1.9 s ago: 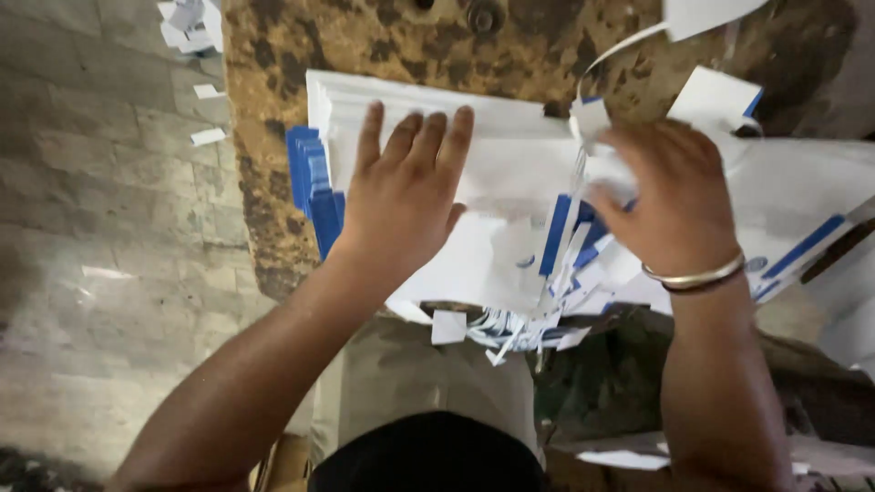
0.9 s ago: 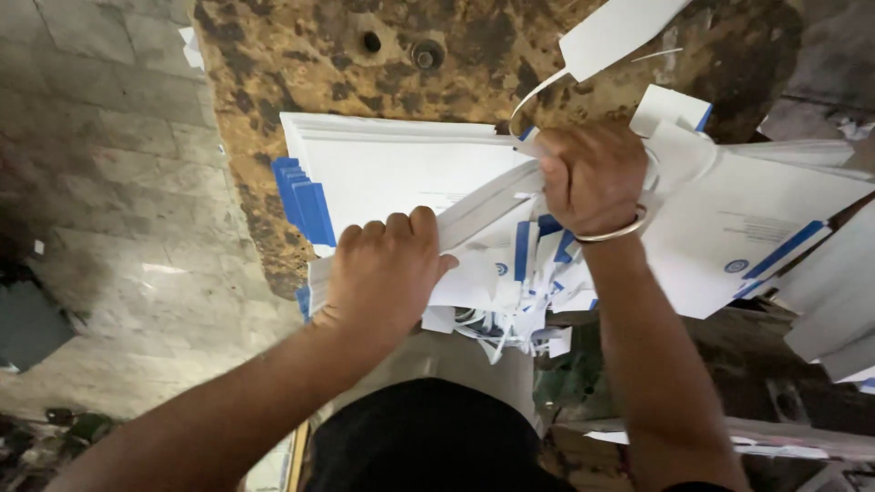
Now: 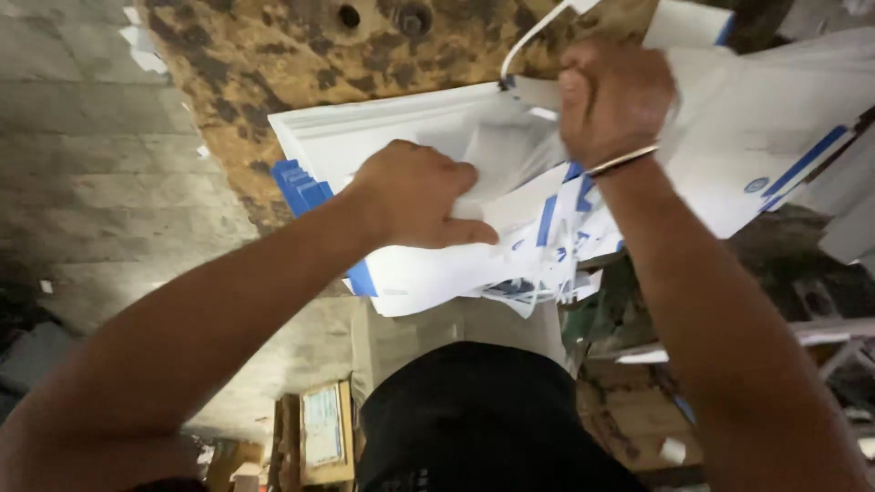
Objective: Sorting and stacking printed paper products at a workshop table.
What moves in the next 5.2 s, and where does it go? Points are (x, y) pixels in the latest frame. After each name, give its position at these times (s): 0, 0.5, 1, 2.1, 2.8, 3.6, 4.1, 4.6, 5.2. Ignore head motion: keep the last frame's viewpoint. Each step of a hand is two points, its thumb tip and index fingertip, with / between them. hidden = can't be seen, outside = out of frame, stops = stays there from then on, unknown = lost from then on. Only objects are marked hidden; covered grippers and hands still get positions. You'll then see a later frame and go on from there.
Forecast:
stack of white and blue printed paper blanks: (458, 225) (454, 210) (464, 216) (452, 194) (434, 200) (452, 216) (452, 201) (445, 204) (428, 190)
left hand: (491, 244)/(446, 201) (467, 250)/(440, 198) (476, 252)/(432, 201) (468, 233)/(431, 190) (505, 170)/(433, 148) (520, 221)/(468, 191) (511, 232)/(467, 184) (513, 177)/(449, 141) (504, 203)/(459, 173)
right hand: (571, 73)/(571, 78) (594, 82)/(586, 82) (577, 81)/(575, 85) (584, 61)/(579, 68) (566, 62)/(569, 66) (536, 51)/outside (578, 63)/outside (553, 63)/outside (532, 45)/outside

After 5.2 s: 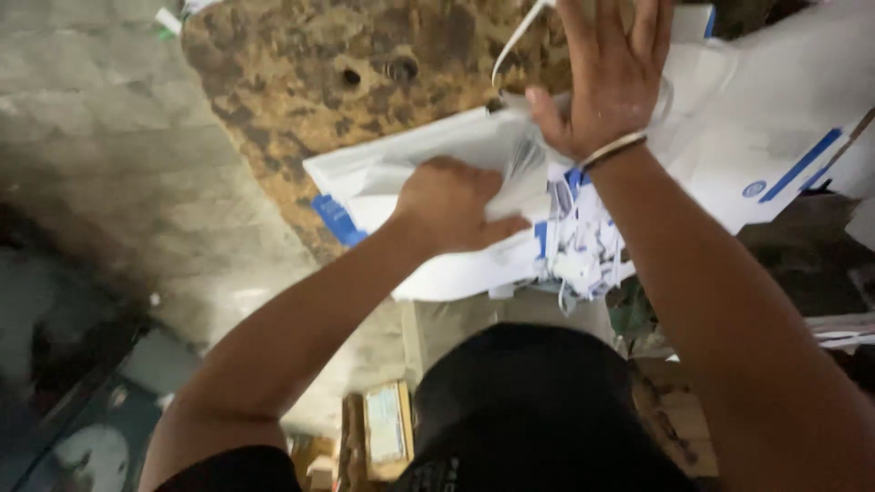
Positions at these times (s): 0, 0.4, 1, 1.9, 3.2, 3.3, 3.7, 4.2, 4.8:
stack of white and blue printed paper blanks: (458, 221) (459, 206) (459, 218) (490, 240) (423, 440) (427, 451) (435, 477) outside outside
left hand: (527, 231)/(486, 203) (527, 236)/(486, 194) (531, 211)/(472, 186) (580, 288)/(527, 247) (431, 491)/(391, 467) outside/(377, 479) outside outside outside
right hand: (544, 81)/outside (579, 73)/outside (557, 89)/(564, 62) (583, 148)/(590, 156) (609, 330)/(590, 256) (612, 491)/(583, 405) (607, 457)/(611, 449) outside outside

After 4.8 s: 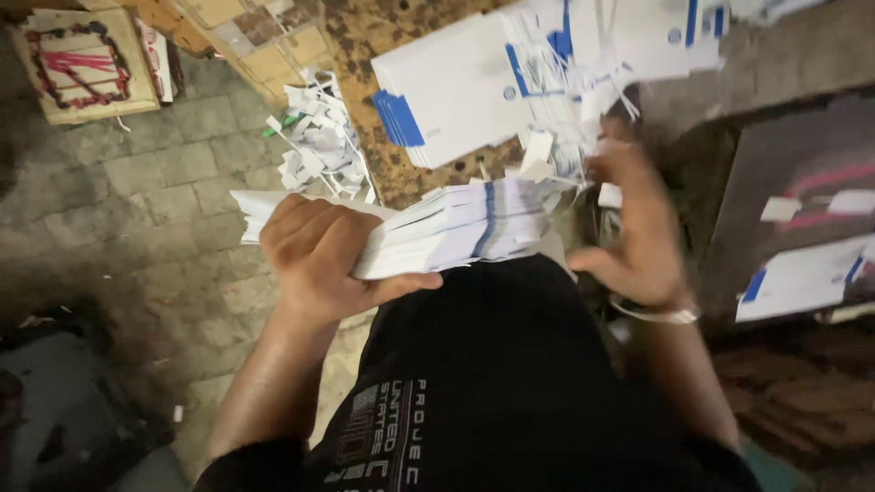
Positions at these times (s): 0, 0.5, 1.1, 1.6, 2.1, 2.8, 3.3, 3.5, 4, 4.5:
stack of white and blue printed paper blanks: (417, 230) (446, 204) (466, 172) (448, 165) (421, 171) (374, 149) (392, 91) (379, 59) (401, 118) (432, 147)
left hand: (443, 279)/(368, 242) (459, 266)/(384, 227) (466, 226)/(383, 205) (442, 206)/(355, 188) (481, 232)/(407, 200) (430, 189)/(420, 141) (386, 149)/(369, 100) (400, 135)/(370, 77) (396, 162)/(384, 118) (469, 144)/(472, 119)
right hand: (567, 254)/(609, 149) (655, 152)/(635, 143) (618, 132)/(630, 120) (571, 186)/(580, 185) (485, 225)/(485, 158) (516, 181)/(534, 165) (490, 153)/(527, 103) (485, 145)/(520, 95) (512, 139)/(525, 121) (506, 150)/(519, 124)

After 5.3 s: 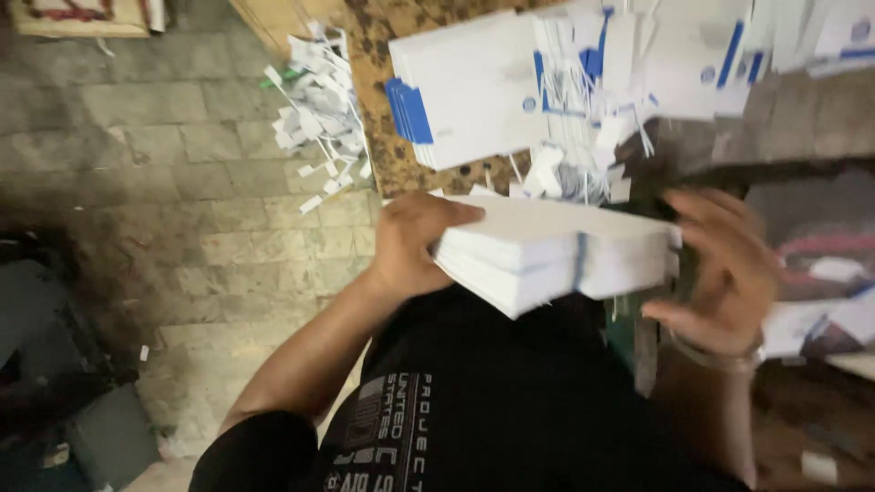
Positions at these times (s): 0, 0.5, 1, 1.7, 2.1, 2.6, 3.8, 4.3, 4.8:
stack of white and blue printed paper blanks: (547, 246) (655, 154) (739, 146) (827, 2) (798, 32) stops
left hand: (479, 241)/(475, 208) (546, 195)/(549, 156) (621, 165)/(624, 121) outside (684, 39)/(655, 25) (448, 226)/(429, 215) (457, 218)/(436, 202) (449, 160)/(414, 125) (436, 109)/(393, 61)
right hand: (633, 274)/(652, 225) (657, 220)/(674, 206) (834, 169)/(829, 93) (840, 6)/outside outside (728, 123)/(730, 122) (733, 114)/(720, 124) (608, 127)/(619, 117) (496, 86)/(506, 28)

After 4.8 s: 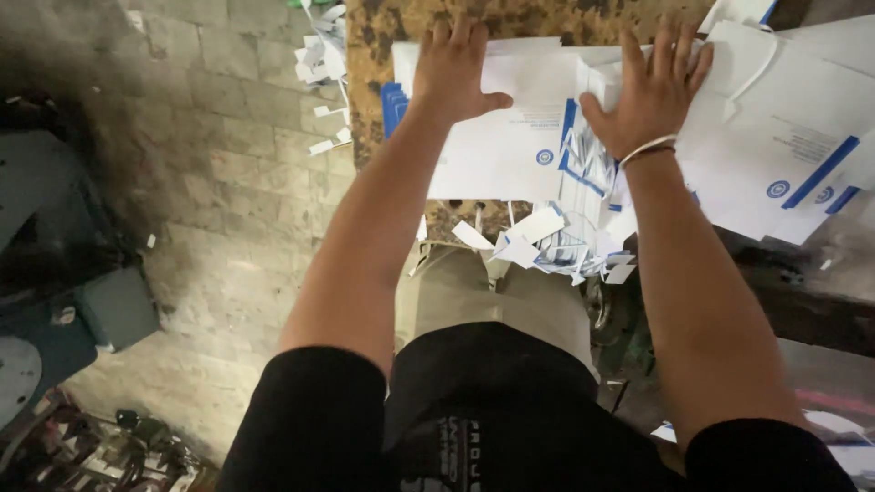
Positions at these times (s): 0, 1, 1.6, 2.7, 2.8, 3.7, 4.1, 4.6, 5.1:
stack of white and blue printed paper blanks: (481, 130) (486, 141) (510, 147) (521, 111) (515, 105) (536, 110) (540, 88) (526, 88) (516, 116)
left hand: (506, 100)/(476, 19) (514, 109)/(476, 45) (557, 114)/(516, 107) (564, 85)/(509, 68) (563, 73)/(514, 41) (642, 77)/(587, 93) (625, 38)/(568, 54) (581, 47)/(535, 52) (591, 67)/(539, 54)
right hand: (587, 102)/(630, 35) (614, 78)/(639, 42) (620, 65)/(650, 27) (669, 29)/(671, 9) (664, 21)/(663, 5) (668, 13)/(659, 38) outside/(687, 12) outside/(671, 17) (625, 9)/(644, 17)

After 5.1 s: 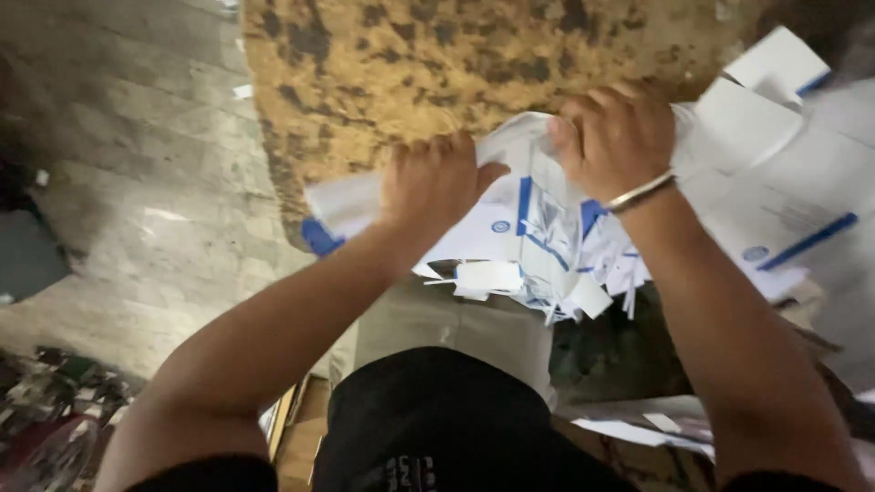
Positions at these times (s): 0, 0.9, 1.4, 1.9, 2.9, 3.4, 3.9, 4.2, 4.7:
stack of white and blue printed paper blanks: (431, 205) (437, 178) (435, 178) (438, 219) (464, 189) (501, 228) (376, 199) (373, 210) (448, 196)
left hand: (507, 182)/(454, 151) (512, 193)/(473, 185) (507, 196)/(461, 178) (546, 189)/(487, 186) (476, 204)/(433, 164) (531, 266)/(480, 255) (335, 195)/(302, 176) (331, 205)/(276, 196) (402, 246)/(333, 242)
right hand: (548, 125)/(574, 123) (598, 133)/(598, 131) (612, 132)/(598, 126) (556, 121)/(568, 123) (635, 150)/(647, 112) (583, 213)/(652, 206) (599, 227)/(674, 220) (604, 222)/(685, 215) (464, 238)/(501, 219)

